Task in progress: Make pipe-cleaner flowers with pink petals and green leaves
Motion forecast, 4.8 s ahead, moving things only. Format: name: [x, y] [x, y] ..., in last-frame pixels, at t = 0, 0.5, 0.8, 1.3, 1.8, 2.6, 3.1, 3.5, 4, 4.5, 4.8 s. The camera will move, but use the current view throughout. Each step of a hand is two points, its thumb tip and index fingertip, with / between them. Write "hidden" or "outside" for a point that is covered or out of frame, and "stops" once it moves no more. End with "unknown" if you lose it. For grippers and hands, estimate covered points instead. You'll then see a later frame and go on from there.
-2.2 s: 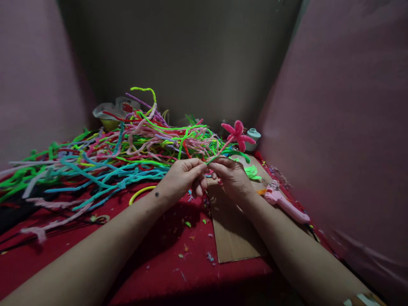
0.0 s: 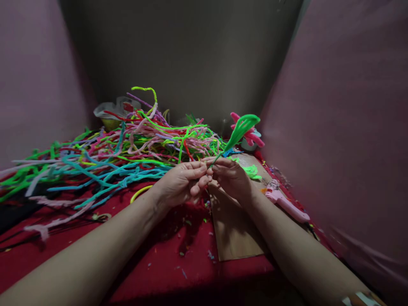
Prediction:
pink pipe-cleaner flower with green leaf: [236, 141] [232, 147] [226, 139] [230, 138] [229, 165] stops
red and yellow scissors: [142, 193] [142, 193] [142, 193] [142, 193] [142, 193] [166, 196] [173, 210] [183, 231] [191, 223] [194, 218] [191, 221]
left hand: [210, 167]/[212, 173] [208, 171]/[205, 175] [210, 167]/[208, 174] [206, 165]/[207, 172] [210, 180]/[212, 188] [164, 196]/[160, 197] unknown
right hand: [212, 168]/[208, 161] [208, 167]/[207, 166] [211, 165]/[207, 166] [212, 168]/[207, 170] [220, 174]/[216, 187] [219, 181]/[215, 189] [218, 181]/[215, 190] [221, 183]/[217, 189] [221, 183]/[217, 188] [222, 184]/[220, 190] [225, 184]/[221, 187]

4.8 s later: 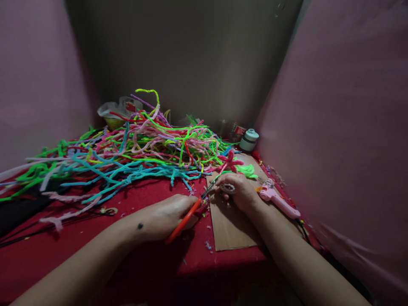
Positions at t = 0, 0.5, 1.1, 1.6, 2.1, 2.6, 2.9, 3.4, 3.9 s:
pink pipe-cleaner flower with green leaf: [226, 166] [227, 166] [228, 166] [229, 166] [226, 163] [228, 163] [229, 162] [233, 161] [234, 160]
red and yellow scissors: [191, 213] [174, 224] [142, 202] stops
white tape roll: [228, 188] [229, 185] [232, 186] [233, 186] [233, 183] [233, 183] [234, 183] [234, 182] hidden
left hand: [199, 220]/[195, 224] [178, 223]/[171, 228] [210, 178]/[216, 175] [215, 178]/[217, 182] [211, 181]/[211, 185] [212, 181]/[214, 177] [209, 181]/[215, 181] [217, 186]/[217, 184] [216, 183]/[216, 186]
right hand: [223, 182]/[218, 185] [226, 178]/[220, 180] [225, 178]/[219, 180] [225, 178]/[221, 180] [227, 174]/[222, 175] [220, 174]/[217, 177] [223, 173]/[218, 175] [226, 172]/[222, 174] [227, 170]/[222, 172]

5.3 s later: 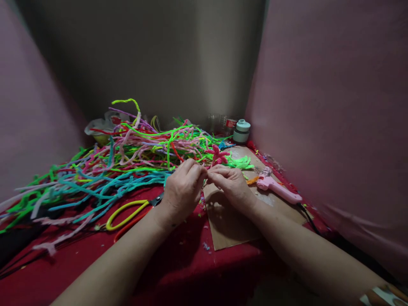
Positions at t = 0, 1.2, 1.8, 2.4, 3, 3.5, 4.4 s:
pink pipe-cleaner flower with green leaf: [217, 159] [214, 161] [212, 143] [213, 136] [188, 152] [192, 154] [199, 152]
left hand: [206, 174]/[206, 179] [204, 179]/[201, 184] [202, 176]/[200, 184] [208, 176]/[202, 184] [197, 168]/[197, 165] [193, 172]/[196, 166] [190, 177]/[189, 178]
right hand: [209, 175]/[207, 184] [215, 180]/[211, 185] [216, 179]/[209, 179] [216, 174]/[212, 169] [190, 173]/[191, 181] [194, 176]/[195, 185] [197, 170]/[194, 176]

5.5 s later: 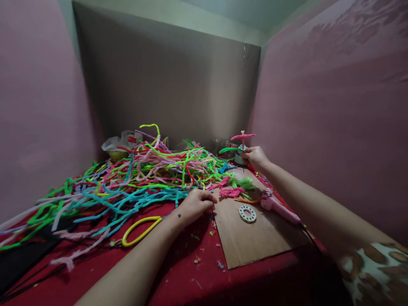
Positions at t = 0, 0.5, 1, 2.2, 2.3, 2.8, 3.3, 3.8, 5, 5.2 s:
pink pipe-cleaner flower with green leaf: [241, 144] [235, 150] [231, 154] stops
left hand: [213, 207]/[218, 206] [215, 209]/[219, 210] [214, 206]/[218, 205] [204, 193]/[209, 191] [204, 193]/[209, 191] [203, 193]/[209, 191] [204, 194]/[211, 194] stops

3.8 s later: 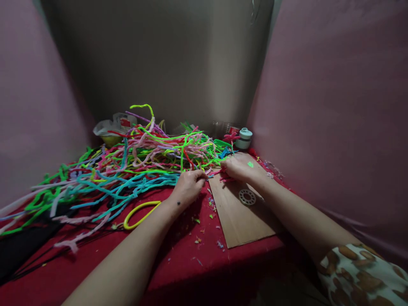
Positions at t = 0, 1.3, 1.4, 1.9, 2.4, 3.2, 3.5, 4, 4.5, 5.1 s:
left hand: [203, 180]/[210, 180] [202, 181]/[208, 182] [202, 181]/[209, 182] [203, 182]/[209, 183] [203, 183]/[209, 183] [206, 180]/[209, 182] [205, 173]/[204, 177] [170, 141]/[167, 139] [176, 144]/[173, 146] [173, 139]/[170, 137]
right hand: [227, 170]/[225, 172] [230, 176]/[236, 175] [231, 179]/[235, 181] [245, 169]/[241, 172] unknown

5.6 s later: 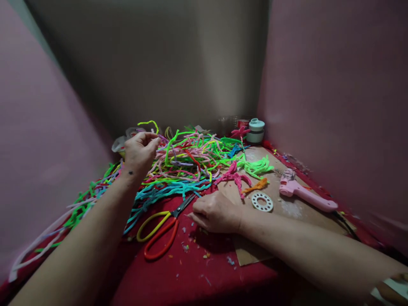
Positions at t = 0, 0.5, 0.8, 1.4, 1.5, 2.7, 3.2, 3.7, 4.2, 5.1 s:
pile of colorful pipe cleaners: [166, 167] [166, 167] [166, 167] [166, 167] [166, 167] [160, 159] [156, 165] [145, 173] stops
green pipe-cleaner strands: hidden hidden hidden hidden hidden hidden hidden [185, 156] [184, 159] [173, 102]
left hand: [162, 140]/[160, 139] [177, 182]/[179, 175] [177, 183]/[179, 182] [178, 182]/[178, 184] [176, 196]/[177, 199] [173, 130]/[168, 122] [185, 165]/[182, 160] [179, 169]/[180, 163] [178, 171]/[180, 163] [183, 169]/[181, 162]
right hand: [192, 215]/[202, 219] [191, 219]/[201, 220] [191, 219]/[201, 222] [193, 219]/[204, 223] [193, 219]/[204, 223] [191, 221]/[201, 224] [190, 209]/[198, 215] [176, 149]/[172, 148] [173, 150]/[171, 149] [170, 101]/[172, 102]

